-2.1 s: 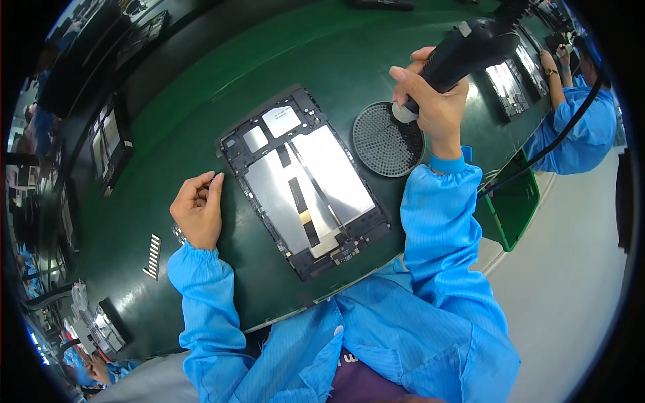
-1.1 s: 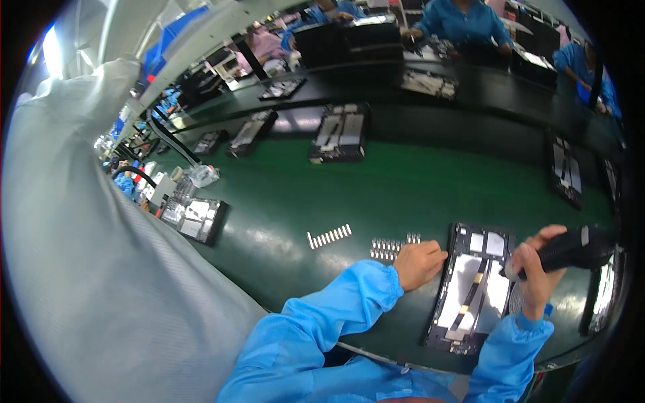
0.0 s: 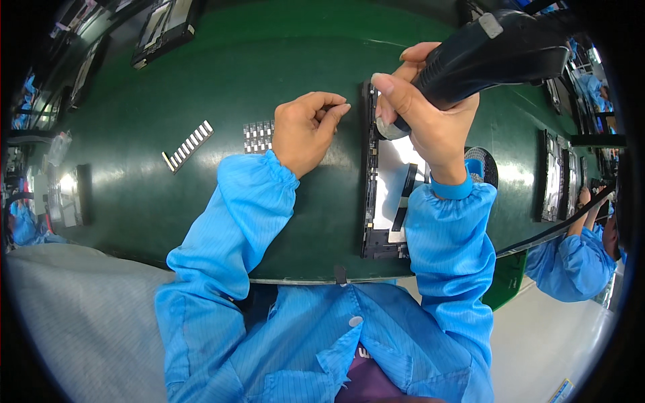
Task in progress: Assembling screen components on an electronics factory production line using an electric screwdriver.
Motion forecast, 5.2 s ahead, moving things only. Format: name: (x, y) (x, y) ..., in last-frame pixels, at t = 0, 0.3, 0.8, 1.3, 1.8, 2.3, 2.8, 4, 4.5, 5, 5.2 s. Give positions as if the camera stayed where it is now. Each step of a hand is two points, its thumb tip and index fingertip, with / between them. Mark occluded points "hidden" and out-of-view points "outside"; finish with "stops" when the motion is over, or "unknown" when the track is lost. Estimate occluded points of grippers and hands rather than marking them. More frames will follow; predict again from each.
black electric screwdriver: (469, 62) (465, 51) (505, 104) (535, 142) (510, 148) (500, 149) (449, 130) (561, 166) (556, 173) (548, 162) (547, 158)
tablet screen assembly: (401, 173) (401, 173) (401, 173) (411, 155) outside outside outside stops
tablet screen assembly: (486, 26) (486, 26) (486, 26) (486, 26) (486, 26) (486, 26) (486, 26) (417, 140) (403, 141) (407, 148) (407, 148)
left hand: (343, 106)/(341, 101) (340, 98)/(339, 93) (333, 117)/(345, 102) (389, 231)/(408, 210) (325, 31)/(325, 17) (320, 32)/(309, 10) (366, 36)/(387, 9) (361, 211)/(387, 187) (433, 230)/(459, 213) (400, 182)/(414, 172) (356, 150)/(363, 139)
right hand: (377, 82)/(398, 54) (358, 81)/(381, 60) (432, 94)/(463, 75) (489, 120)/(511, 114) (463, 138)/(484, 127) (458, 146)/(477, 132) (432, 151)/(448, 138) (528, 158)/(539, 149) (518, 153)/(528, 147) (510, 147)/(521, 142) (507, 143)/(518, 138)

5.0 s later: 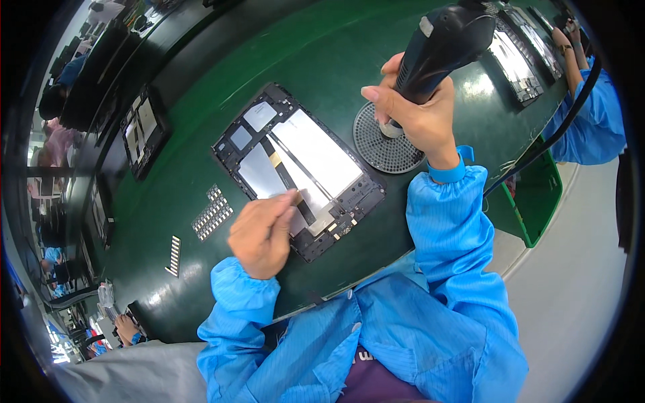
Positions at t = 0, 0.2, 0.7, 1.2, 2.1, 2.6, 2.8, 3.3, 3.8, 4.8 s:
black electric screwdriver: (435, 55) (428, 52) (385, 71) (196, 104) (189, 120) (198, 123) (235, 93) (443, 57) (437, 55) (182, 92)
double-row strip of metal brackets: (212, 214) (212, 214) (212, 214) (212, 214) (212, 214) (221, 202) (224, 210) (218, 213) (211, 215) (198, 219)
left hand: (291, 212)/(291, 199) (245, 212)/(242, 203) (254, 195)/(255, 194) (254, 175)/(251, 178) (248, 174)/(251, 178) (230, 196)/(209, 182) (230, 198)/(214, 187) (220, 199)/(211, 199) (231, 188)/(225, 184) (222, 173)/(217, 170)
right hand: (368, 91)/(381, 69) (360, 91)/(375, 69) (311, 113)/(321, 64) (181, 172)/(178, 139) (186, 183)/(181, 160) (188, 163)/(174, 127) (210, 136)/(203, 79) (381, 74)/(399, 48) (368, 89)/(382, 64) (169, 161)/(170, 130)

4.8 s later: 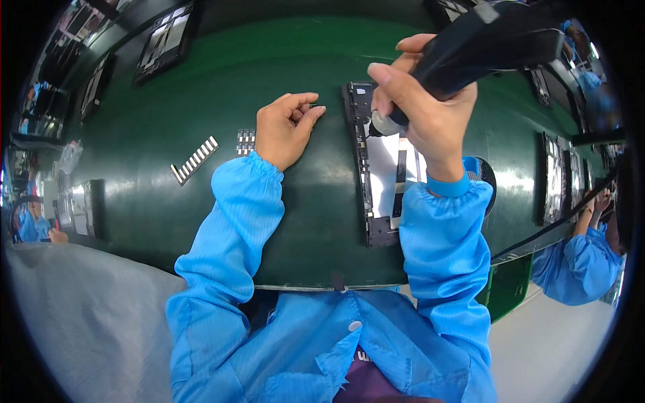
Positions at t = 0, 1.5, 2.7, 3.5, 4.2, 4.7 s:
black electric screwdriver: (466, 55) (537, 129) (447, 165) (547, 179) (550, 169) (545, 160)
tablet screen assembly: (485, 47) (485, 47) (432, 23) (411, 88) (389, 149) (396, 155)
left hand: (322, 112)/(317, 105) (367, 163)/(376, 135) (416, 65)/(409, 25) (379, 145)/(409, 116) (428, 233)/(449, 216) (409, 183)/(424, 171)
right hand: (375, 71)/(393, 49) (483, 98)/(507, 67) (404, 177)/(423, 156) (504, 161)/(522, 137) (514, 149)/(526, 142) (509, 146)/(521, 142)

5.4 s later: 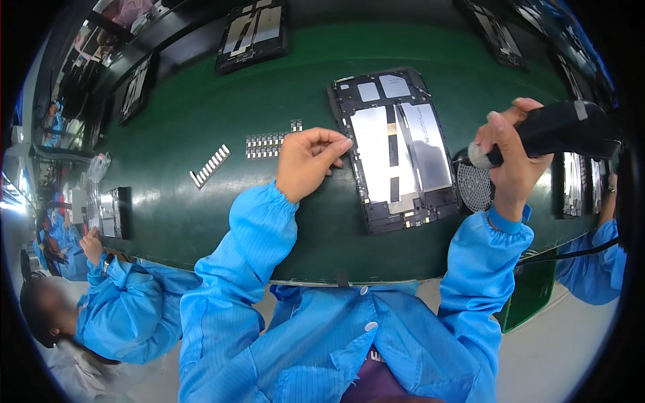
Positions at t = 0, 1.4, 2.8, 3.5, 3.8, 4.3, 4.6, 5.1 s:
black electric screwdriver: (549, 131) (403, 48) (545, 141) (542, 138) (542, 141) (554, 151) (526, 109) (393, 30)
double-row strip of metal brackets: (270, 144) (270, 144) (285, 153) (293, 153) (298, 154) (294, 152) (302, 151) (249, 151)
left hand: (347, 142)/(345, 140) (307, 111)/(307, 105) (300, 132)/(297, 128) (298, 138)/(294, 132) (306, 145)/(302, 143) (293, 140)/(293, 131) (304, 145)/(305, 135) (288, 136)/(292, 127)
right hand: (495, 116)/(514, 97) (322, 94)/(334, 75) (493, 129)/(507, 121) (487, 128)/(500, 121) (489, 130)/(503, 124) (505, 129)/(524, 119) (470, 93)/(491, 67) (324, 67)/(341, 45)

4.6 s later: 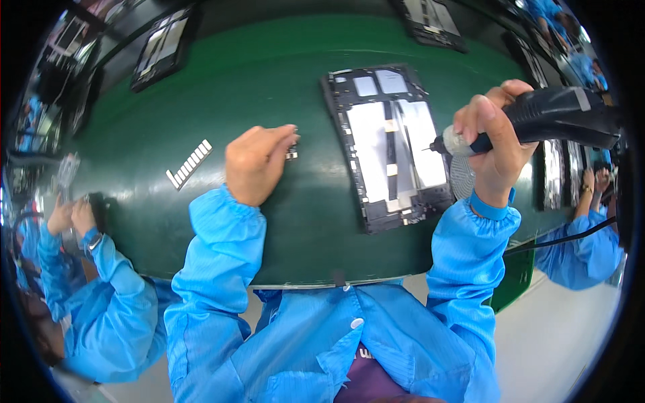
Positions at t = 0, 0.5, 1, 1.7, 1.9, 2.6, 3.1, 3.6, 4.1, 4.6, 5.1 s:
black electric screwdriver: (529, 119) (411, 29) (408, 28) (465, 62) (526, 123) (532, 158) (509, 160) (457, 154) (533, 146) (548, 160) (542, 156)
tablet screen assembly: (391, 147) (391, 147) (391, 147) (391, 147) (391, 147) (311, 81) (267, 5) stops
tablet screen assembly: (431, 22) (431, 22) (431, 22) (431, 22) (431, 22) (431, 22) (431, 22) outside (410, 98) (399, 177) (402, 166)
double-row strip of metal brackets: (289, 149) (232, 149) (225, 147) stops
left hand: (291, 142)/(292, 131) (272, 132)/(277, 122) (289, 150)/(305, 135) (258, 136)/(271, 120) (276, 142)/(286, 123) (328, 145)/(323, 122) (295, 54)/(301, 35) (314, 27)/(321, 13) (344, 154)/(370, 122) (333, 153)/(325, 110) (353, 119)/(348, 78)
right hand: (479, 100)/(497, 75) (329, 59)/(347, 37) (328, 56)/(348, 36) (377, 65)/(397, 40) (464, 98)/(485, 81) (483, 135)/(504, 124) (453, 146)/(476, 131) (423, 160)/(438, 144) (484, 137)/(496, 128) (508, 144)/(517, 137) (500, 141)/(510, 134)

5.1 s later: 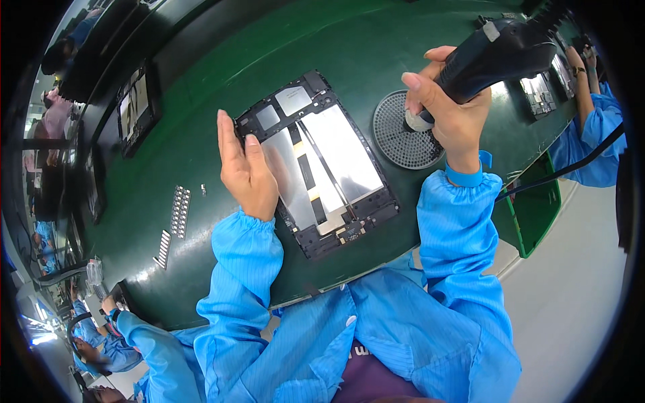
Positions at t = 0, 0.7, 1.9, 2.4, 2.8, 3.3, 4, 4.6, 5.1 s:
black electric screwdriver: (484, 60) (486, 79) (212, 93) (210, 94) (224, 98) (245, 101) (506, 59) (483, 54) (490, 73)
small metal bracket: (204, 189) (204, 189) (204, 189) (204, 189) (203, 187) (209, 188) (222, 178) (242, 175) (266, 170)
left hand: (251, 143)/(225, 112) (244, 181)/(241, 170) (266, 161)/(260, 166) (262, 162)/(259, 165) (204, 187)/(199, 173) (213, 191)/(210, 181) (220, 183)/(219, 176) (241, 180)/(238, 177) (263, 178)/(259, 175)
right hand: (408, 76)/(422, 57) (423, 83)/(439, 53) (191, 157)/(192, 132) (192, 158)/(196, 133) (205, 166)/(194, 136) (207, 167)/(208, 138) (443, 60)/(457, 40) (414, 64)/(428, 49) (438, 68)/(449, 52)

